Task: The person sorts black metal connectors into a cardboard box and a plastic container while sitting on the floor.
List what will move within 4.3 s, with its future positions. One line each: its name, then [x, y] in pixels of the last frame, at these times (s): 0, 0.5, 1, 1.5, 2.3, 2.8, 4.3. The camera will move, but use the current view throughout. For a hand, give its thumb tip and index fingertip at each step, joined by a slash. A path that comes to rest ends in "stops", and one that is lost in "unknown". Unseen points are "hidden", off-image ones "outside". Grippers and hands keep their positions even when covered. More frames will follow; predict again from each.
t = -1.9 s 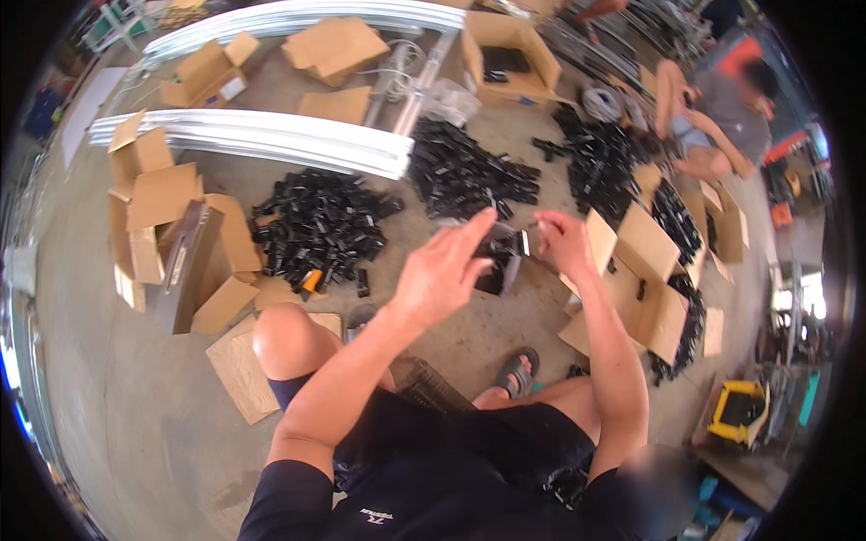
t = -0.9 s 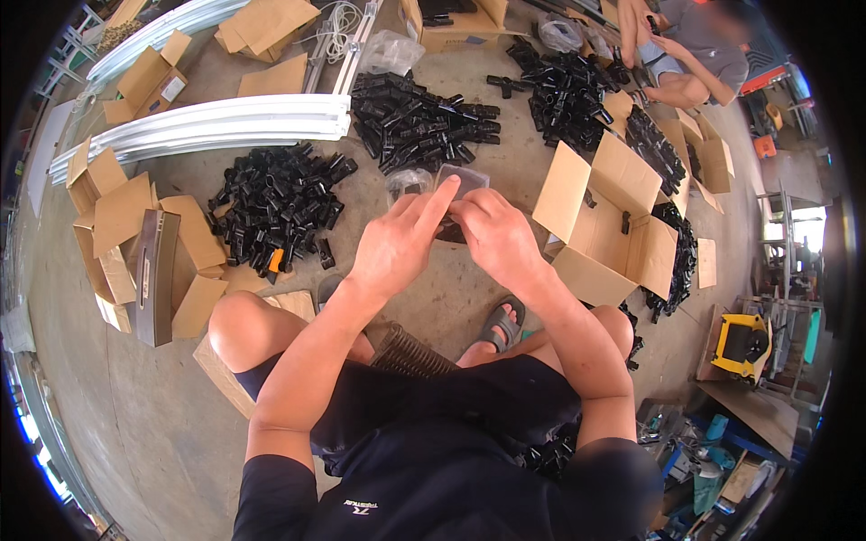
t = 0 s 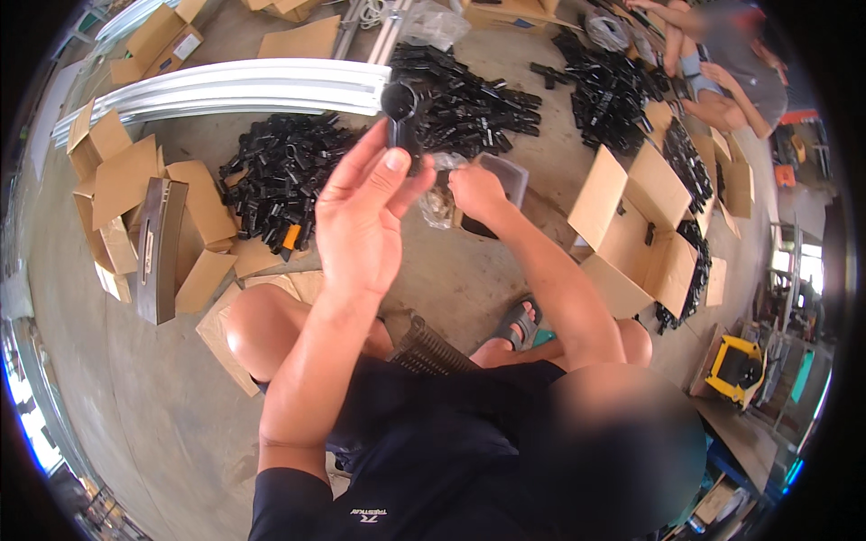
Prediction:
black metal pipe connector: [402, 122] [443, 159] [456, 136] [478, 147] [467, 150] [437, 134] [419, 129]
left hand: [393, 158]/[389, 124] [439, 174]/[436, 143] [448, 161]/[447, 133] [458, 153]/[453, 126] [454, 169]/[456, 146] [418, 155]/[426, 136] [397, 153]/[414, 139]
right hand: [455, 187]/[458, 187] [430, 189]/[433, 187] [433, 167]/[435, 163] [498, 166]/[497, 162] [525, 214]/[529, 213] [489, 210]/[485, 209] [482, 196]/[485, 194]

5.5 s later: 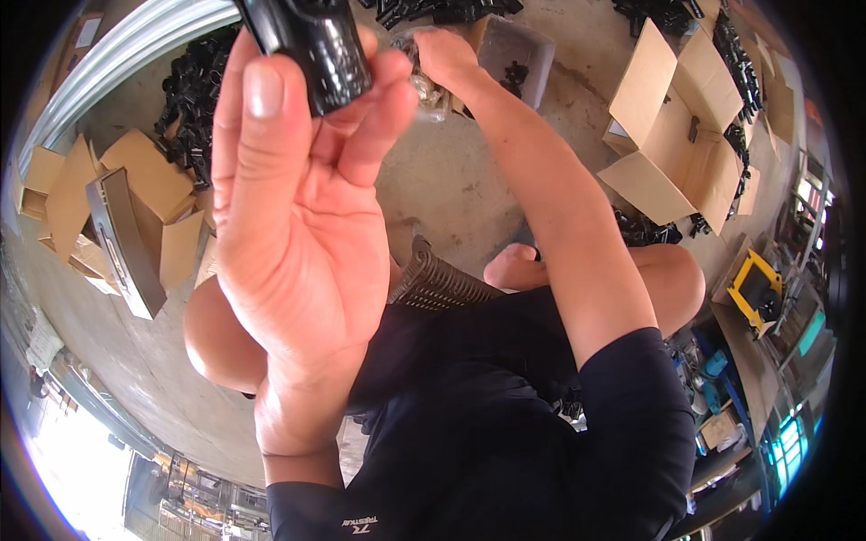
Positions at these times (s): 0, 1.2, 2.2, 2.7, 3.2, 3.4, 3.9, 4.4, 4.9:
black metal pipe connector: [309, 41] [591, 144] [602, 131] [597, 122] [605, 126] [609, 124] [604, 111] [590, 115] [608, 146]
left hand: [227, 99]/[299, 28] [570, 177]/[566, 129] [586, 161]/[579, 119] [580, 146]/[577, 112] [588, 156]/[586, 117] [594, 154]/[594, 114] [582, 143]/[586, 114] [566, 142]/[569, 114] [578, 167]/[584, 148]
right hand: [424, 52]/[425, 54] [615, 170]/[624, 159] [621, 143]/[619, 139] [626, 145]/[624, 120] [630, 150]/[633, 130] [633, 153]/[637, 130] [628, 131]/[629, 113] [619, 147]/[618, 128] [629, 176]/[640, 168]

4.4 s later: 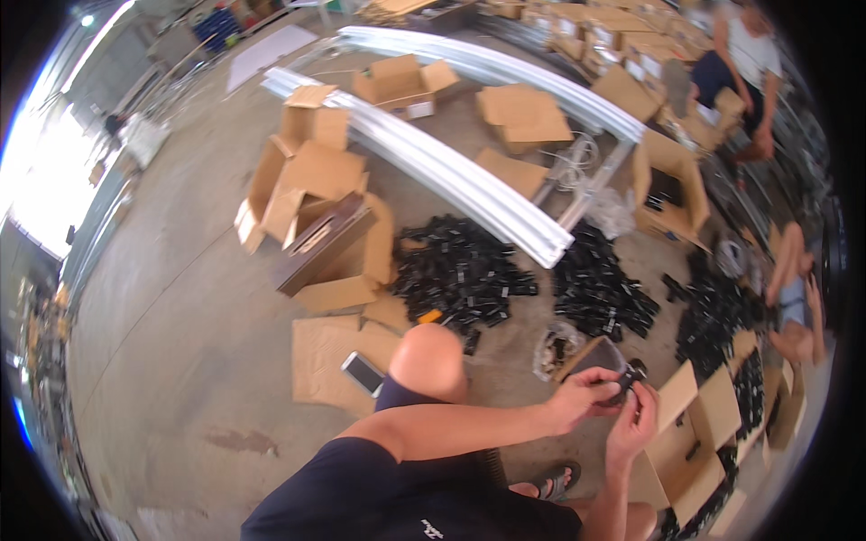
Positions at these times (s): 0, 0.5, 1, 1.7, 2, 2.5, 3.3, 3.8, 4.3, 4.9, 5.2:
left hand: [614, 386]/[619, 378] [614, 395]/[620, 389] [615, 392]/[620, 386] [611, 394]/[616, 385] [610, 395]/[614, 386] [609, 393]/[613, 386] [607, 391]/[612, 386] [598, 393]/[604, 384] [608, 395]/[613, 386] [513, 306]/[504, 299] [561, 353]/[562, 350]
right hand: [634, 396]/[637, 386] [634, 404]/[640, 400] [635, 402]/[639, 395] [633, 404]/[637, 396] [629, 397]/[634, 403] [622, 396]/[629, 401] [626, 395]/[629, 406] [617, 390]/[621, 403] [624, 401]/[629, 404] [629, 398]/[636, 412] [747, 447]/[738, 456]

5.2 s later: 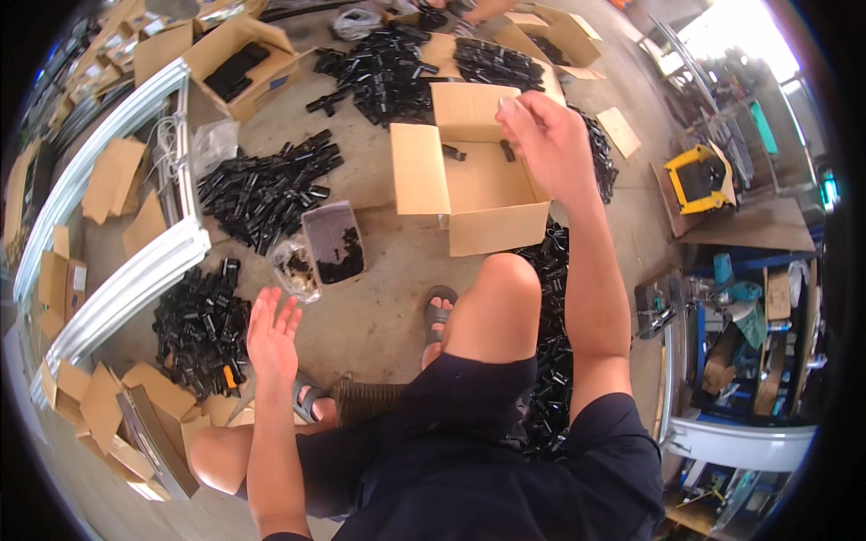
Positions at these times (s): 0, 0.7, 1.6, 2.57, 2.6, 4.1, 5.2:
black metal connector half: [507, 150] [499, 152] [314, 257] [287, 313] [287, 313] [293, 302] [296, 292]
black metal connector half: [453, 153] [453, 153] [325, 281] [296, 310] [296, 310] [297, 300] [299, 289]
left hand: [257, 303]/[269, 289] [315, 315]/[321, 316] [291, 278]/[346, 268] [297, 300]/[286, 273] [296, 300]/[286, 273] [315, 317]/[303, 287] [312, 313]/[295, 288]
right hand: [501, 106]/[509, 121] [493, 158]/[494, 150] [345, 288]/[332, 262] [301, 311]/[297, 290] [301, 312]/[297, 292] [305, 311]/[297, 286] [303, 291]/[292, 269]

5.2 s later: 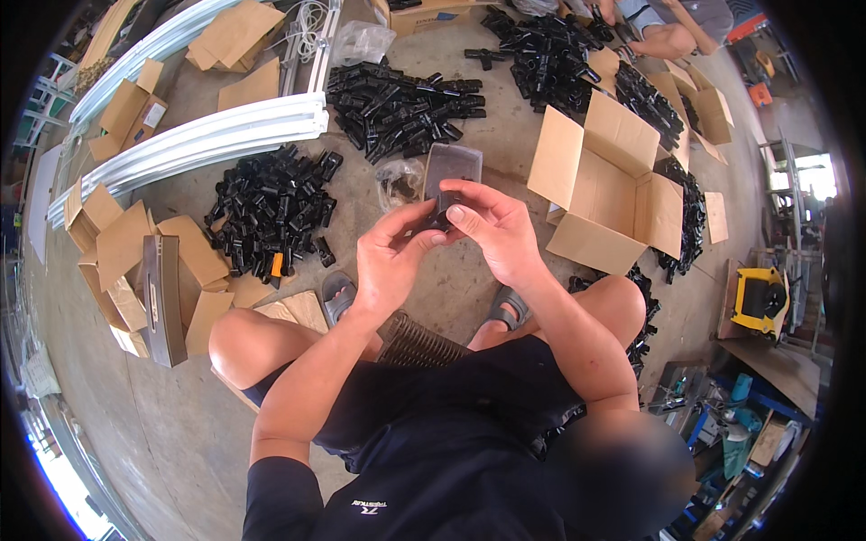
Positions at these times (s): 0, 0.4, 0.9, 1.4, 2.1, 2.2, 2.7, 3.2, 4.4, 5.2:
black metal connector half: [444, 208] [445, 211] [421, 194] [401, 183] [387, 200] [381, 206] [380, 206] [373, 226] [358, 194] [351, 181]
black metal connector half: [451, 207] [451, 209] [425, 196] [403, 185] [389, 200] [384, 206] [383, 207] [376, 226] [360, 193] [354, 180]
left hand: [441, 236]/[434, 205] [442, 235]/[439, 205] [421, 222]/[411, 180] [399, 205]/[366, 152] [383, 224]/[362, 175] [378, 226]/[355, 177] [376, 226]/[352, 175] [370, 241]/[346, 193] [365, 210]/[358, 196] [353, 188]/[350, 175]
right hand: [452, 211]/[444, 185] [454, 210]/[446, 189] [435, 174]/[425, 164] [448, 190]/[451, 189] [449, 202]/[449, 196] [451, 193]/[452, 190] [403, 191]/[397, 182] [385, 221]/[381, 215] [407, 180]/[404, 179] [406, 180]/[408, 178]

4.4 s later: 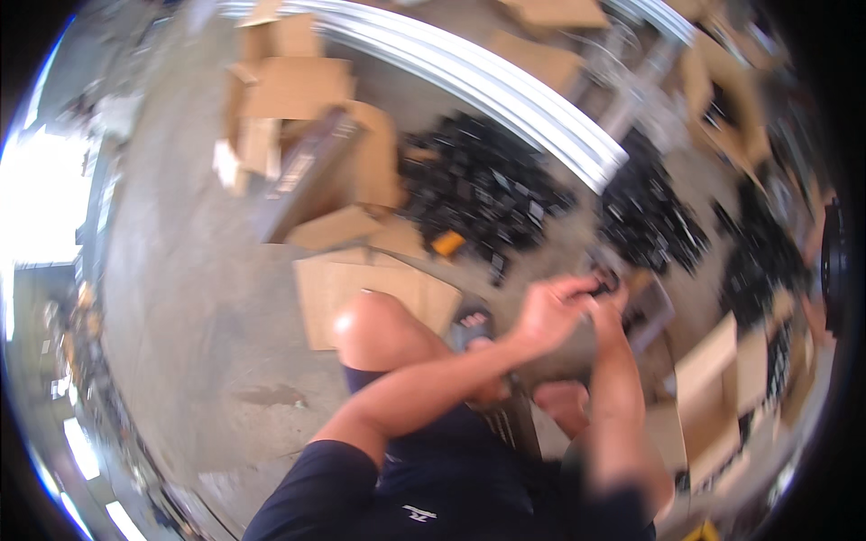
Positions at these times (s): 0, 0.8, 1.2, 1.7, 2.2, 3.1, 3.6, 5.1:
black metal connector half: [601, 284] [603, 265] [603, 265] [616, 278] [622, 280] [634, 293] stops
black metal connector half: [604, 285] [606, 267] [604, 269] [620, 281] [627, 283] [637, 294] stops
left hand: [595, 304]/[599, 284] [601, 274]/[604, 257] [590, 270]/[592, 253] [598, 290]/[604, 269] [611, 289]/[617, 271] [620, 301]/[627, 285] stops
right hand: [608, 270]/[605, 266] [609, 272]/[610, 271] [630, 276]/[629, 267] [626, 298]/[632, 289] [638, 300]/[640, 289] [644, 302]/[643, 302] [643, 300]/[647, 302] [645, 307]/[647, 300]

